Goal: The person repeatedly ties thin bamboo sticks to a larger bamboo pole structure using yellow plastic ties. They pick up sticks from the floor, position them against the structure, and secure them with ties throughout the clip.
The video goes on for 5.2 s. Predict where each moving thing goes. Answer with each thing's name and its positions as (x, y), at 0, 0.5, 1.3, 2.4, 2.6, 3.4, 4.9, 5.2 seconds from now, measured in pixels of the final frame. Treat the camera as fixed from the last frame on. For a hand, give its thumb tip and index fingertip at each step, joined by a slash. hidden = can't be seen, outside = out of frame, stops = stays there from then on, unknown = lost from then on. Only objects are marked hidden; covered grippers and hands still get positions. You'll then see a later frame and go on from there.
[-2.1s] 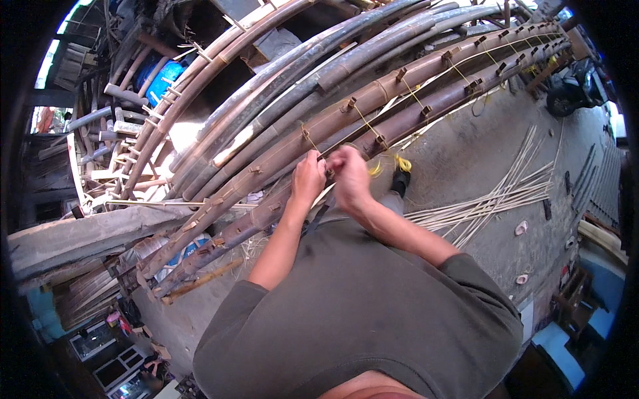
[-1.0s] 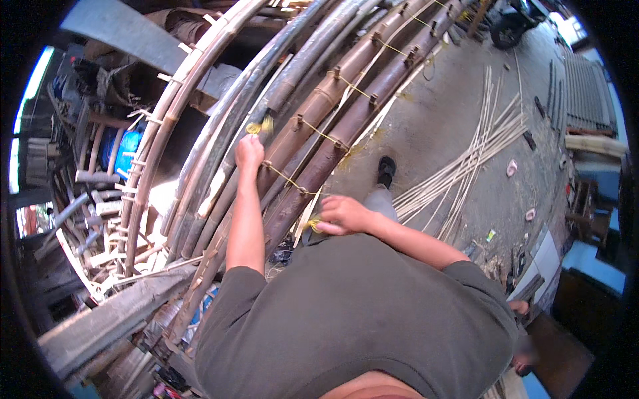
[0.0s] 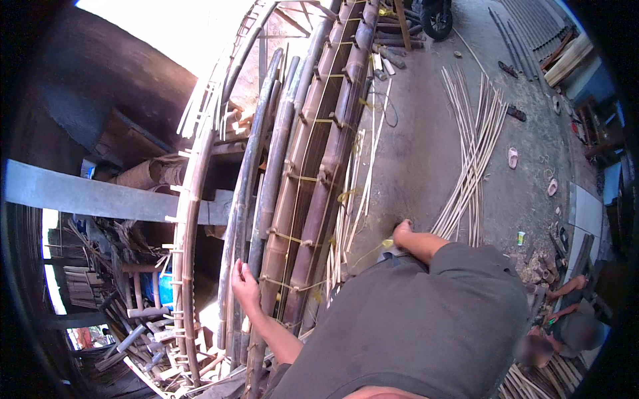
left hand: (243, 265)/(238, 260) (351, 146)/(349, 141) (377, 121)/(382, 132) (386, 115)/(384, 125) (401, 126)/(402, 133) (387, 50)/(386, 55) (378, 19)/(381, 22) (380, 17)/(382, 19)
right hand: (402, 246)/(401, 238) (400, 154)/(403, 148) (381, 84)/(382, 85) (380, 19)/(378, 16) (380, 20)/(379, 21) (386, 18)/(384, 22) (381, 14)/(381, 19) (382, 14)/(383, 17)

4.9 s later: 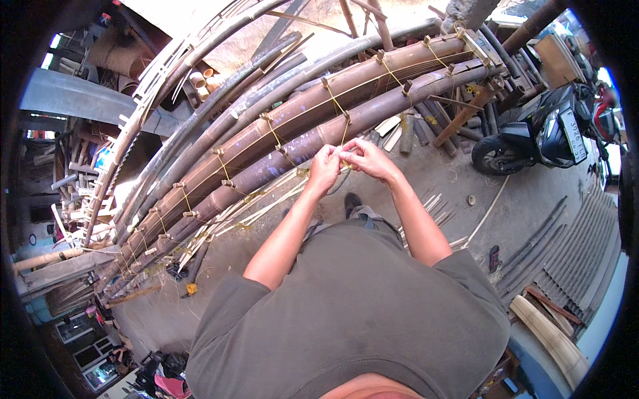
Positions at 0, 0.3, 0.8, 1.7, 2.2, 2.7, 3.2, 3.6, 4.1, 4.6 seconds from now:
yellow twine bundle: (340, 160) (344, 165) (339, 151) (291, 233) hidden hidden hidden hidden hidden hidden
left hand: (340, 149)/(342, 155) (338, 154)/(343, 156) (329, 148)/(335, 151) (285, 227)/(283, 229) (312, 212)/(304, 202) (296, 253)/(290, 248) (298, 310)/(298, 309) (300, 299)/(303, 298) (326, 310)/(329, 308) (394, 267)/(397, 264)
right hand: (343, 153)/(344, 152) (349, 153)/(348, 154) (340, 137)/(338, 141) (347, 123)/(344, 130) (392, 133)/(397, 130) (302, 197)/(303, 193) (263, 195)/(272, 193) (306, 200)/(314, 197) (315, 173)/(311, 162) (344, 171)/(358, 158)

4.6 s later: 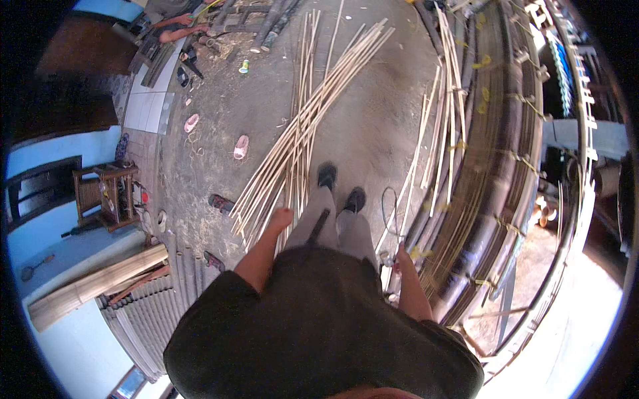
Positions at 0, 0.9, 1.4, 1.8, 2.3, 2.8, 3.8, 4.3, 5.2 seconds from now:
long thin bamboo strip: hidden (309, 110) (316, 99) (397, 14) (543, 218) (463, 377) (451, 346) (438, 365) (443, 365)
yellow twine bundle: hidden hidden hidden hidden hidden hidden hidden outside (427, 381)
yellow twine bundle: hidden hidden hidden hidden hidden hidden hidden (355, 387) (377, 367)
left hand: (291, 212)/(290, 213) (283, 168)/(280, 166) (284, 164)/(282, 167) (384, 62)/(378, 65) (508, 218)/(511, 212) (421, 367)/(426, 360) (413, 358)/(414, 354) (398, 370)/(402, 367) (427, 368)/(429, 363)
right hand: (399, 242)/(394, 255) (352, 217)/(359, 208) (339, 227)/(349, 226) (332, 216)/(347, 209) (388, 346)/(393, 345) (397, 395)/(394, 392) (378, 369)/(380, 363) (409, 390)/(411, 384) (374, 371)/(368, 368)

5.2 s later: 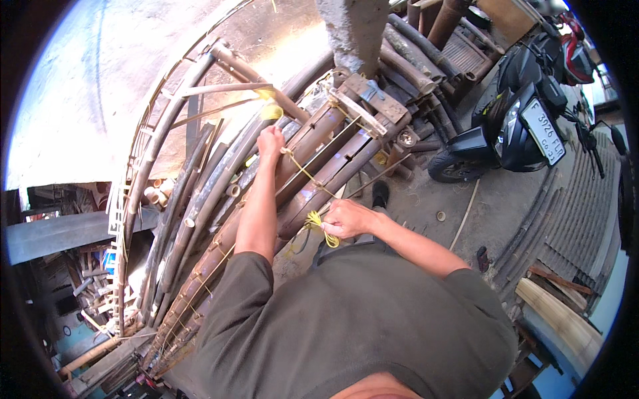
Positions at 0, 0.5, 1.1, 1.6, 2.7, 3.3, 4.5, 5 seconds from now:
long thin bamboo strip: (222, 261) (251, 225) (239, 238) (240, 240) (201, 286) (200, 285) (184, 307) (183, 305)
yellow twine bundle: (271, 112) (283, 131) (301, 157) (301, 157) hidden hidden hidden hidden
yellow twine bundle: (323, 227) hidden hidden hidden (400, 145) stops
yellow twine bundle: hidden (363, 121) (321, 66) (283, 26) hidden hidden hidden hidden
yellow twine bundle: hidden hidden hidden hidden hidden (262, 261) (134, 227) (309, 244)
left hand: (274, 125)/(273, 128) (354, 129)/(346, 127) (347, 124)/(346, 126) (347, 125)/(345, 126) (256, 213)/(252, 208) (258, 210)/(261, 208) (230, 241)/(232, 236) (215, 231)/(223, 232)
right hand: (328, 224)/(337, 224) (369, 127)/(363, 129) (314, 100)/(318, 95) (318, 71)/(320, 77) (292, 229)/(285, 233) (248, 243)/(262, 242) (189, 235)/(203, 225) (246, 289)/(257, 289)

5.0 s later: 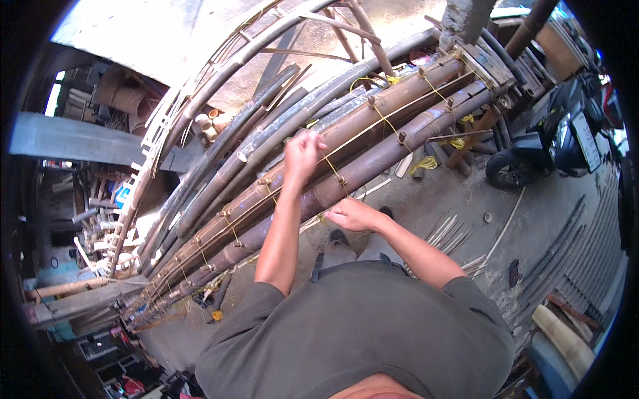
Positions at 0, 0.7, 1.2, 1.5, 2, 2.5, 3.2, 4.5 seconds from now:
long thin bamboo strip: (230, 226) (207, 250) (210, 247) (218, 239) (218, 239) (212, 242) (186, 265) (186, 265)
yellow twine bundle: hidden (310, 215) (262, 272) (281, 268) hidden hidden hidden hidden
yellow twine bundle: hidden (327, 229) (286, 168) (268, 142) hidden hidden hidden hidden
yellow twine bundle: hidden hidden hidden hidden hidden (194, 209) (247, 235) (224, 256)
yellow twine bundle: hidden hidden hidden hidden hidden (208, 222) (261, 244) (267, 211)
left hand: (314, 133)/(321, 138) (280, 195)/(276, 187) (273, 193)/(276, 191) (255, 148)/(262, 150) (238, 220)/(237, 216) (238, 218)/(243, 217) (222, 190)/(229, 186) (206, 242)/(209, 242)
right hand: (331, 214)/(342, 220) (263, 198)/(259, 209) (261, 231)/(275, 235) (282, 247)/(293, 248) (260, 242)/(253, 243) (203, 217)/(215, 225) (259, 253)/(255, 251) (268, 216)/(264, 220)

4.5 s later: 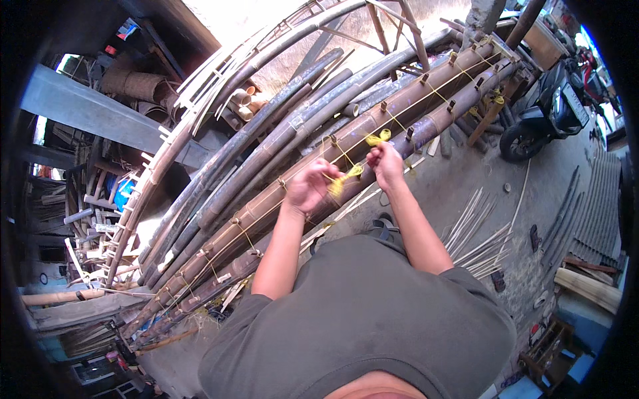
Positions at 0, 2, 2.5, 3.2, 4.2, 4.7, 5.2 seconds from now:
long thin bamboo strip: (275, 206) (275, 206) (270, 211) (287, 194) (272, 207) (293, 191) (296, 190)
yellow twine bundle: hidden hidden (185, 220) (238, 172) hidden hidden hidden
yellow twine bundle: hidden hidden hidden hidden hidden (149, 221) (213, 209)
left hand: (318, 164)/(323, 165) (263, 164)/(262, 162) (249, 223)/(251, 218) (230, 187)/(233, 185) (216, 256)/(220, 252) (217, 258)/(221, 254) (195, 221)/(200, 221)
right hand: (379, 145)/(374, 149) (280, 267)/(281, 260) (215, 210)/(234, 209) (258, 283)/(269, 281) (180, 252)/(190, 242) (179, 259)/(188, 263) (233, 307)/(243, 307)

